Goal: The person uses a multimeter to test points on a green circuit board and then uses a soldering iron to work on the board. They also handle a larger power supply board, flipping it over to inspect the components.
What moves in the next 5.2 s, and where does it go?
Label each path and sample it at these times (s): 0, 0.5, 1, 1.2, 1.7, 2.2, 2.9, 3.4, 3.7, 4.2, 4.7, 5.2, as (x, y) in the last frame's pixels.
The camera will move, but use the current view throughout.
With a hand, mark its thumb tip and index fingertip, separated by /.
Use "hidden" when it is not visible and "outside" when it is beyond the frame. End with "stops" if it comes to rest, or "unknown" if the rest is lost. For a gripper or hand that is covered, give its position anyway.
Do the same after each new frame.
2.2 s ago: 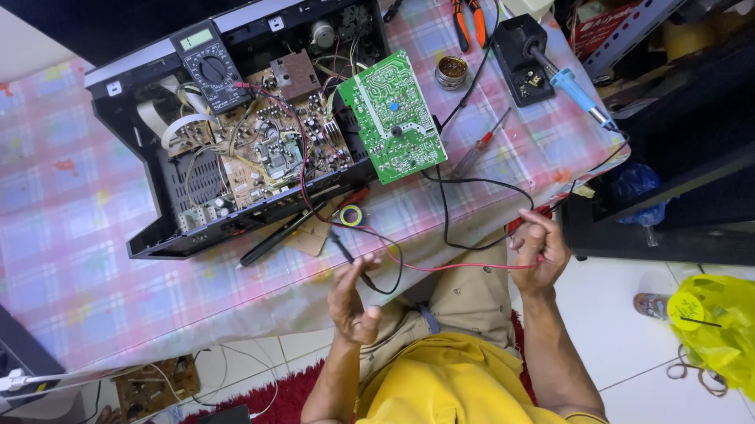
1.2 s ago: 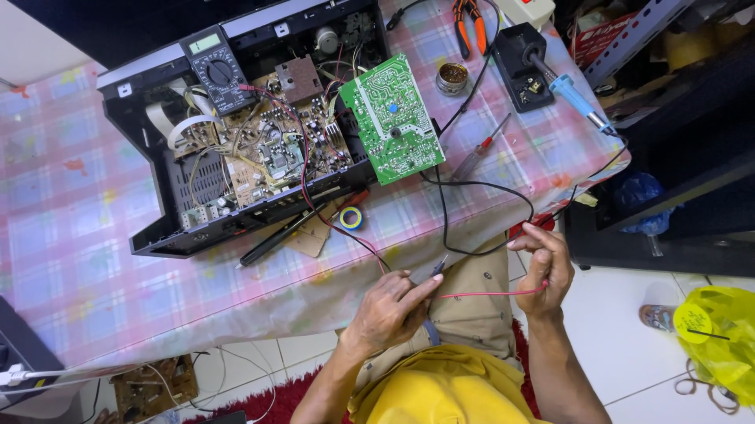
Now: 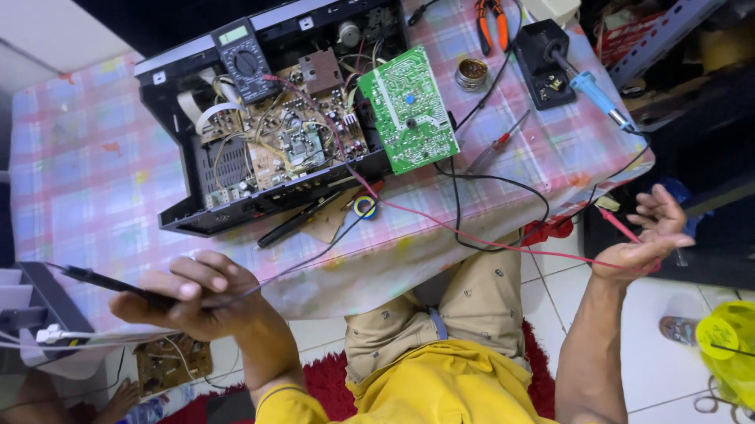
black multimeter probe: (127, 290) (303, 60) (353, 104) (349, 109) (367, 133) stops
red multimeter probe: (621, 227) (603, 181) (467, 128) (471, 140) (444, 153) (443, 149) (437, 152) (440, 148) (438, 149) (432, 149) (431, 150) (438, 141)
left hand: (173, 304)/(114, 305) (313, 138)/(285, 40) (364, 109)/(373, 89) (354, 114)/(370, 101) (379, 136)/(387, 130) (381, 136)/(389, 129) (375, 133)/(385, 128) (376, 134)/(385, 130) (377, 132)/(385, 128) (376, 136)/(383, 133) stops
right hand: (688, 245)/(661, 188) (620, 191)/(603, 159) (456, 125)/(466, 103) (463, 139)/(468, 115) (429, 147)/(428, 132) (429, 143)/(423, 131) (423, 143)/(416, 136) (426, 141)/(418, 130) (424, 144)/(418, 136) (421, 142)/(411, 134) (414, 140)/(405, 135) (421, 133)/(415, 129)

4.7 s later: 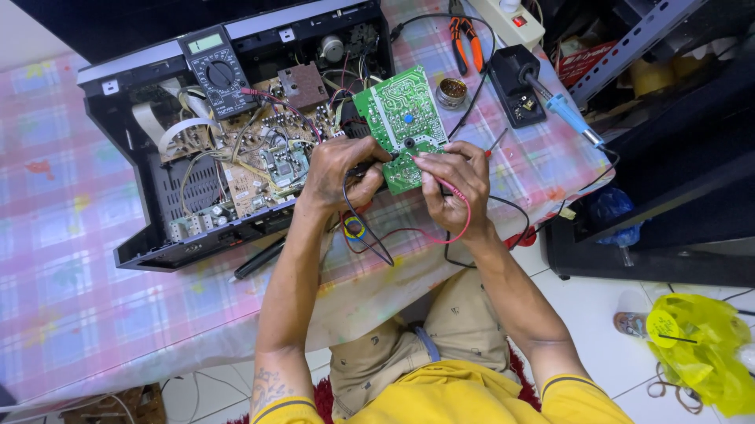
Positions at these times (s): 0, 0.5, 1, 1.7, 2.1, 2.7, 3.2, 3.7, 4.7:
red multimeter probe: (440, 179) (448, 170) (459, 168) (458, 167) (460, 170) (450, 175) (443, 180) stops
right hand: (422, 169)/(413, 164) (431, 162)/(423, 157) (439, 159)/(431, 154) (439, 157)/(432, 148) (443, 160)/(436, 150) (435, 162)/(425, 152) (430, 161)/(417, 151) stops

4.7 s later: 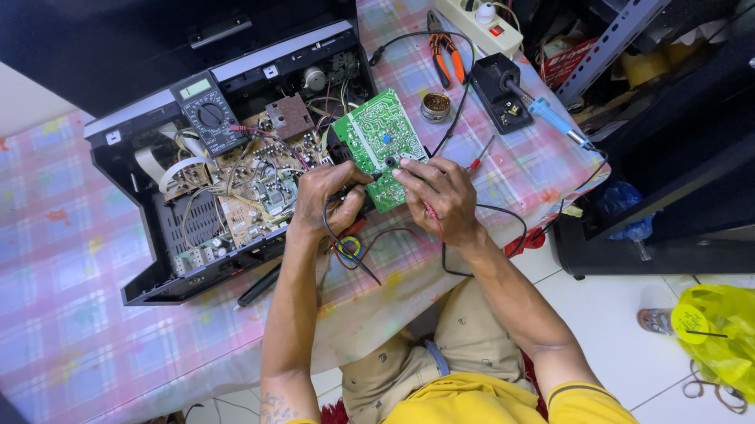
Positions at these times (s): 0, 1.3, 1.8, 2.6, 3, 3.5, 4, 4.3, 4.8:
black multimeter probe: (353, 185) (351, 185) (352, 186) (351, 171) (353, 168) (349, 168) (350, 169) (351, 177) (346, 181)
red multimeter probe: (423, 203) (423, 203) (429, 194) (430, 194) (430, 194) (431, 195) (429, 195) (430, 196) (445, 196)
left hand: (363, 188)/(368, 186) (362, 188)/(368, 186) (364, 189)/(369, 186) (353, 168)/(369, 164) (353, 162)/(367, 158) (349, 162)/(363, 162) (352, 163)/(365, 163) (358, 172)/(366, 173) (354, 178)/(366, 177)
right hand: (409, 180)/(394, 174) (409, 183)/(396, 181) (409, 179)/(396, 178) (408, 182)/(398, 180) (409, 182)/(399, 181) (409, 184)/(400, 181) (408, 183)/(398, 181) (408, 184)/(399, 181) (425, 188)/(419, 177)

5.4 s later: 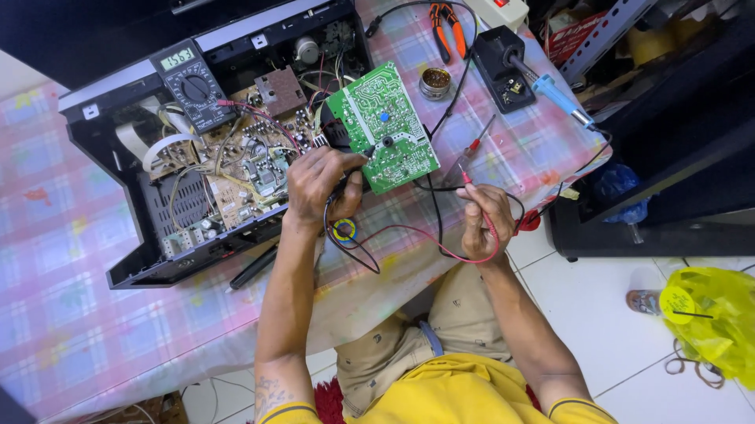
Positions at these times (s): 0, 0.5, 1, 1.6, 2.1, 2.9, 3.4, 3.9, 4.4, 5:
black multimeter probe: (352, 171) (345, 159) (348, 171) (357, 252) (364, 249) stops
red multimeter probe: (478, 203) (480, 175) (484, 216) (411, 230) (401, 232) (403, 196) (404, 196) (401, 200) (395, 198) (433, 249)
left hand: (360, 173)/(367, 165) (353, 160)/(364, 149) (356, 161)/(360, 158) (364, 248)/(368, 249) (374, 239)/(374, 237) stops
right hand: (473, 205)/(467, 187) (461, 177)/(472, 155) (467, 220)/(476, 198) (402, 230)/(391, 226) (384, 225)/(373, 219) (401, 192)/(386, 183) (403, 188)/(388, 184) (399, 192)/(386, 189) (393, 190)/(379, 188) (426, 250)/(413, 241)

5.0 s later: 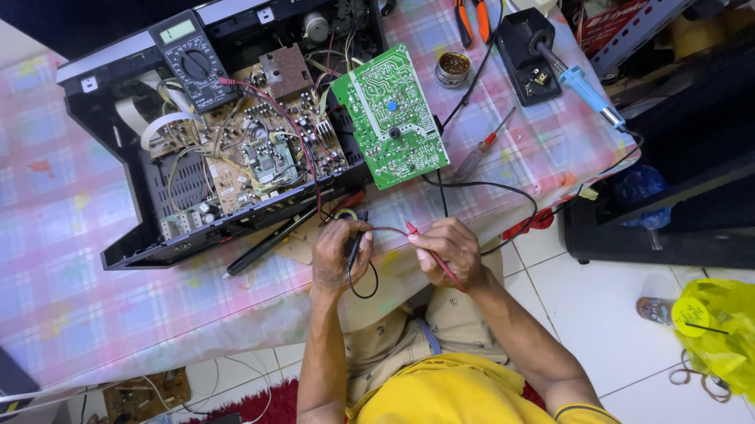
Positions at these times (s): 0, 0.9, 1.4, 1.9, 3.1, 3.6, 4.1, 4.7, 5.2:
red multimeter probe: (428, 250) (439, 192) (435, 238) (421, 239) (410, 205) (406, 201) (406, 199) stops
right hand: (421, 250)/(408, 240) (409, 212)/(420, 182) (414, 249)/(411, 234) (409, 240)/(399, 230) (398, 202)/(386, 189) (395, 200)/(383, 187) (396, 197)/(384, 187) (392, 193)/(380, 183) (395, 191)/(383, 180)

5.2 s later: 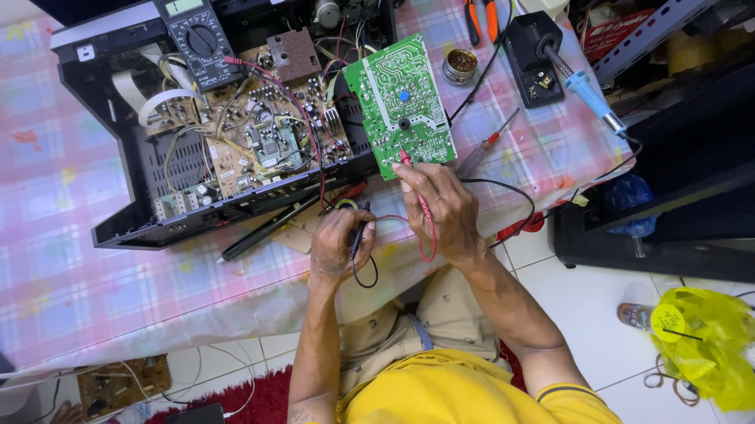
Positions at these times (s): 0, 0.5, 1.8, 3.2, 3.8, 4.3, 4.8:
red multimeter probe: (416, 186) (413, 186) (460, 172) (468, 168) (461, 170) (468, 173) (468, 171)
left hand: (371, 223)/(374, 222) (371, 223)/(374, 221) (372, 224)/(373, 221) (373, 226)/(375, 224) (373, 224)/(373, 224) (367, 221)/(372, 219) (387, 215)/(385, 197)
right hand: (405, 181)/(393, 171) (402, 183)/(391, 174) (446, 167)/(436, 161) (451, 162)/(443, 153) (442, 164)/(436, 157) (450, 166)/(443, 161) (451, 164)/(442, 157)

